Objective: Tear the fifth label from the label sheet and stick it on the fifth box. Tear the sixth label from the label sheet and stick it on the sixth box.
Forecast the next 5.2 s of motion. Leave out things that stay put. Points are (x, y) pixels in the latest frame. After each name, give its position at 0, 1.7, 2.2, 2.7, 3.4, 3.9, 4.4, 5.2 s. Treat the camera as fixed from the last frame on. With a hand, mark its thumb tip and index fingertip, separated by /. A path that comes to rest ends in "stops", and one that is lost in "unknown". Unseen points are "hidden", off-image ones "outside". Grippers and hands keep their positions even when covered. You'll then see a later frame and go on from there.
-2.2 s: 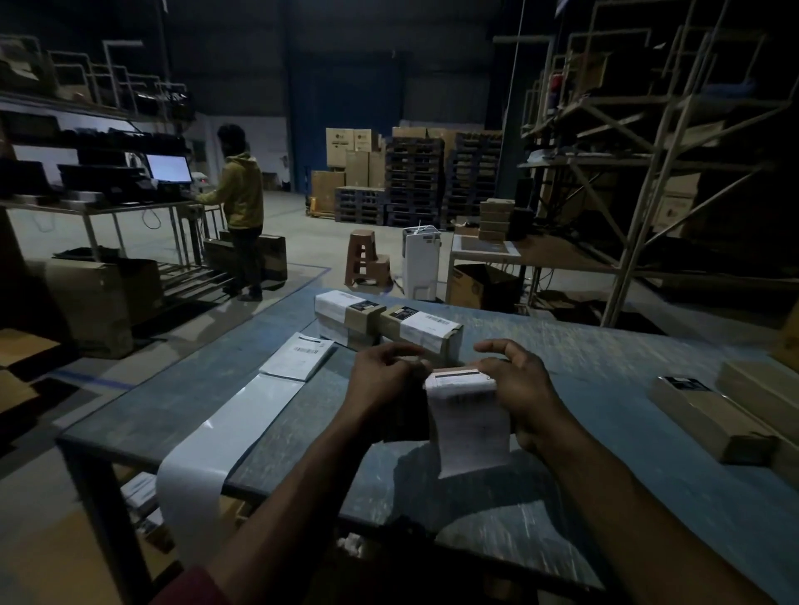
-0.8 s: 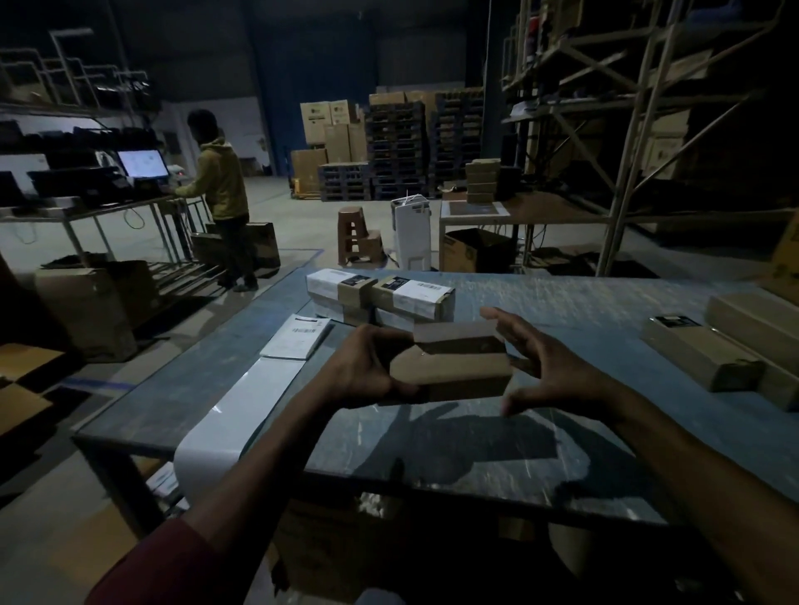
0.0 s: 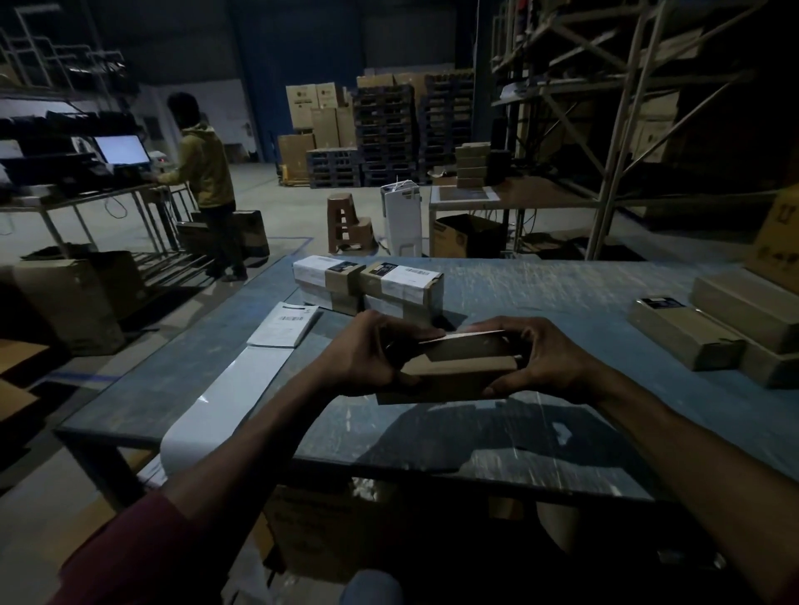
small cardboard box: (449, 372) (439, 349) (434, 340) (443, 347) (434, 361) (416, 326) (394, 250) (396, 262)
white shipping label: (459, 343) (444, 327) (450, 319) (451, 327) (431, 355) (415, 322) (396, 248) (399, 260)
right hand: (490, 391)/(468, 331) (473, 364)/(457, 328) (464, 352)/(455, 316) (475, 362)/(462, 331) (466, 382)/(457, 346) (433, 337)/(430, 303) (398, 264)/(411, 244) (502, 341)/(514, 313)

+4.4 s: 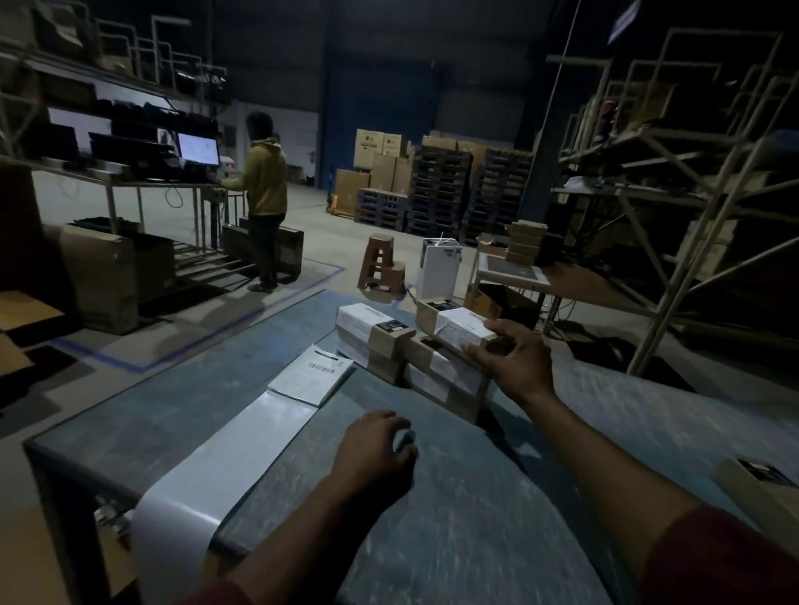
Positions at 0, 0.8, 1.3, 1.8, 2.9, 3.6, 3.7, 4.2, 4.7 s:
small cardboard box: (762, 494) (762, 494) (779, 516) outside (498, 512) (435, 476) stops
long white label sheet strip: (243, 447) (243, 447) (243, 447) (243, 447) (243, 447) (267, 441) (265, 442) (282, 425) (308, 423)
left hand: (417, 438)/(412, 417) (478, 469)/(467, 453) (598, 524)/(568, 519) (600, 527)/(570, 521) (341, 412)/(312, 398) (279, 456)/(280, 451) (273, 456)/(276, 455) (292, 447)/(284, 384) (303, 434)/(292, 414)
right hand: (464, 347)/(482, 328) (575, 478)/(591, 444) (790, 540)/outside outside (480, 491)/(477, 469) (306, 439)/(315, 407) (303, 425)/(322, 398) (358, 376)/(367, 354) (394, 273)/(395, 251)

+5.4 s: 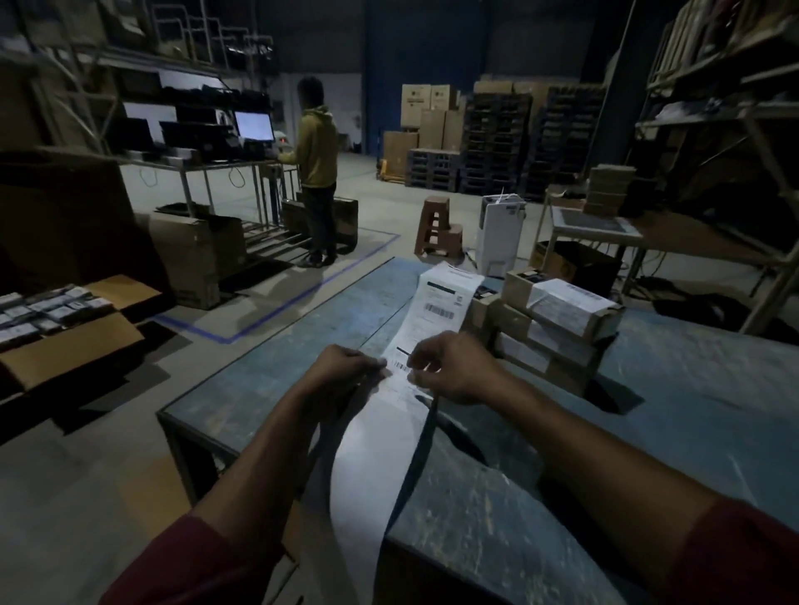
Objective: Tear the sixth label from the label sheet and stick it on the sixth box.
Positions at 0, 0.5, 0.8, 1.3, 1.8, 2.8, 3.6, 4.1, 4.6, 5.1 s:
white shipping label: (406, 378) (388, 354) (382, 342) (376, 360) (374, 373) (381, 387) (384, 368) (407, 294) (441, 247) (454, 231)
long white label sheet strip: (393, 405) (376, 398) (364, 393) (363, 410) (360, 424) (364, 431) (365, 426) (368, 390) (364, 374) (361, 367)
left hand: (382, 367)/(378, 376) (358, 369)/(364, 328) (362, 340)/(353, 301) (360, 365)/(353, 326) (354, 389)/(352, 338) (361, 379)/(351, 325) (363, 379)/(352, 321) (353, 367)/(344, 328) (359, 344)/(347, 329) (363, 330)/(354, 319)
right hand: (410, 375)/(411, 363) (382, 343)/(383, 334) (358, 334)/(362, 302) (360, 359)/(361, 323) (358, 394)/(356, 339) (367, 366)/(362, 378) (376, 345)/(374, 345) (424, 258)/(425, 265) (474, 202)/(471, 216) (475, 193)/(476, 206)

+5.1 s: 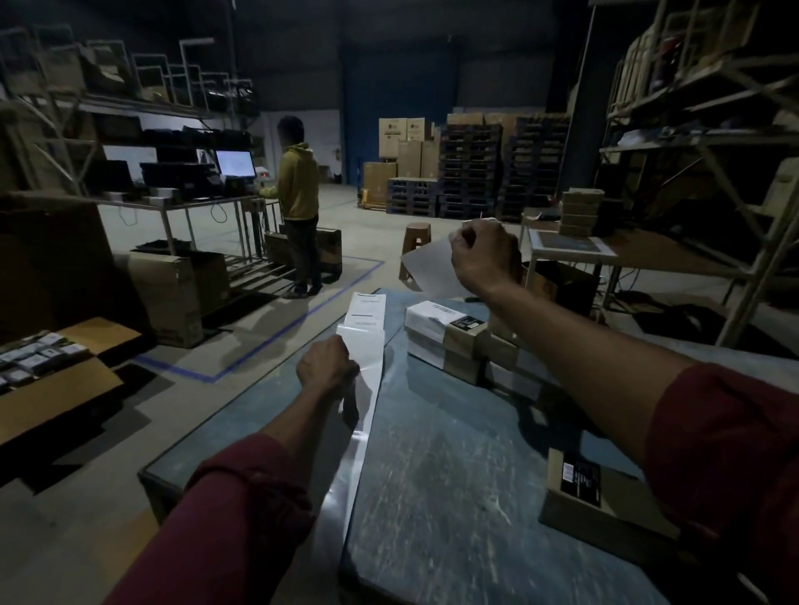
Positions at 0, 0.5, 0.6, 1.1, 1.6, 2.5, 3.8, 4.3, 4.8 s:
small cardboard box: (612, 509) (612, 509) (612, 509) (612, 509) (612, 509) (747, 583) (735, 594) (735, 592) outside
white shipping label: (437, 267) (427, 338) (437, 361) (539, 407) (708, 489) (715, 539) (684, 532) (689, 536) (689, 538)
long white label sheet strip: (352, 405) (316, 418) stops
left hand: (353, 368)/(343, 357) (384, 326)/(411, 368) (389, 325)/(424, 371) (497, 385)/(503, 382) (686, 460)/(688, 449) (633, 560)/(613, 422) (643, 572)/(609, 421) (640, 569)/(634, 461) (642, 563)/(652, 491)
right hand: (455, 231)/(457, 243) (460, 305)/(459, 307) (462, 336)/(462, 335) (599, 497)/(596, 457) (763, 483)/(770, 467) (772, 535)/(782, 516) (735, 527)/(751, 516) (730, 529)/(752, 522) (719, 528)/(752, 519)

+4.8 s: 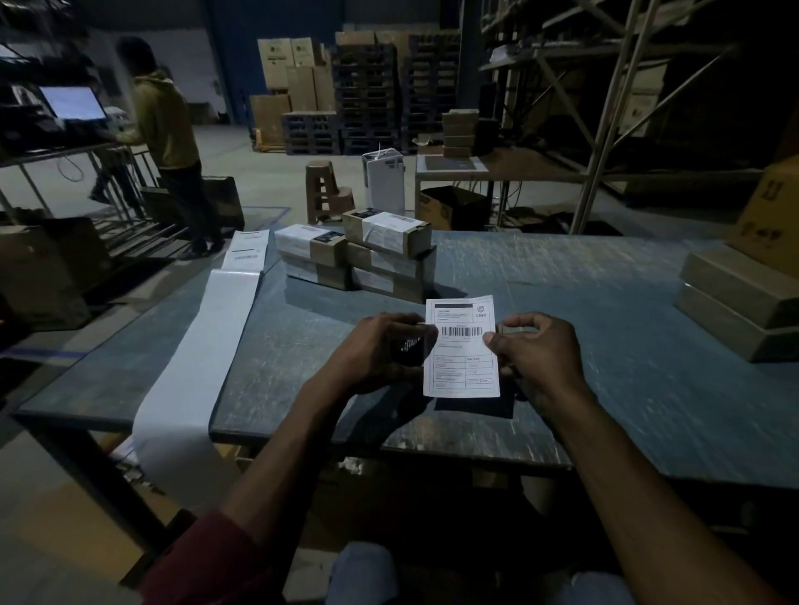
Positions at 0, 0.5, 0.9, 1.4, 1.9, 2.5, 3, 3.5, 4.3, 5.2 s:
small cardboard box: (439, 351) (441, 351) (440, 351) (441, 353) (447, 356) (434, 331) (439, 332) (433, 327) (439, 333) (437, 352)
white shipping label: (461, 347) (462, 346) (461, 346) (460, 351) (463, 356) (446, 349) (456, 342) (454, 337) (459, 343) (452, 365)
left hand: (425, 366)/(435, 321) (424, 367)/(435, 324) (426, 366)/(435, 323) (427, 370)/(434, 328) (413, 380)/(411, 286) (441, 330)/(389, 283) (445, 325)/(372, 256) (440, 321)/(390, 282) (437, 327)/(397, 309) (419, 314)/(399, 328)
right hand: (484, 338)/(503, 328) (484, 338)/(499, 335) (481, 337)/(496, 337) (477, 344)/(508, 332) (487, 349)/(491, 325) (461, 326)/(464, 297) (472, 331)/(482, 277) (461, 337)/(478, 274) (478, 305)/(489, 271) (481, 302)/(461, 303)

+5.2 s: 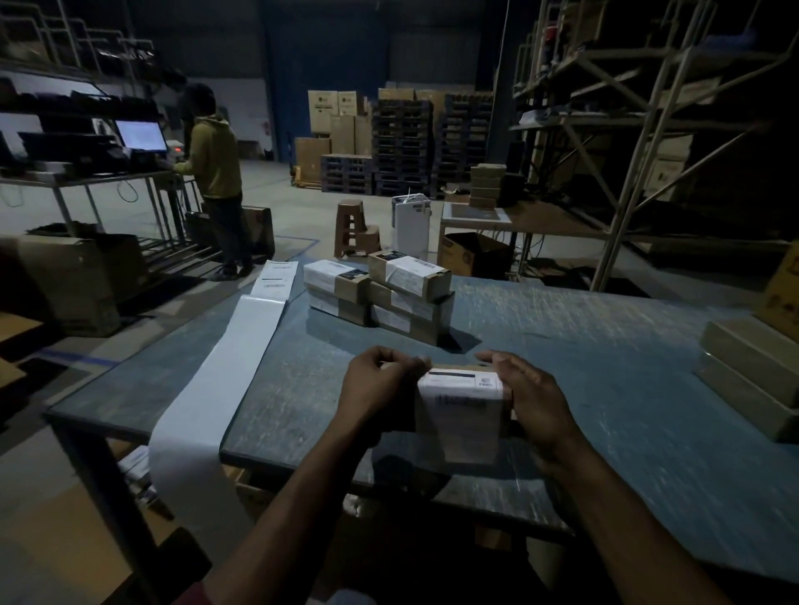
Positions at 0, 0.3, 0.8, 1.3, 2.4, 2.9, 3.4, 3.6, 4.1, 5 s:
small cardboard box: (447, 397) (450, 381) (456, 387) (457, 403) (464, 407) (463, 416) (466, 402) (467, 410) (471, 407) (456, 431)
white shipping label: (461, 412) (469, 398) (471, 399) (473, 412) (477, 402) (476, 414) (479, 400) (483, 408) (483, 407) (466, 432)
left hand: (432, 358)/(412, 369) (422, 341)/(413, 346) (452, 377)/(431, 341) (455, 406)/(423, 339) (461, 370)/(425, 376) (459, 409)/(434, 394) (466, 411)/(426, 366) (449, 439)/(431, 374) (451, 453)/(434, 361) (422, 417)/(428, 369)
right hand: (493, 352)/(474, 350) (491, 344)/(477, 357) (475, 368)/(477, 353) (465, 419)/(468, 385) (487, 381)/(477, 385) (487, 440)/(481, 384) (484, 425)/(487, 378) (494, 448)/(490, 373) (494, 456)/(493, 361) (495, 424)/(481, 395)

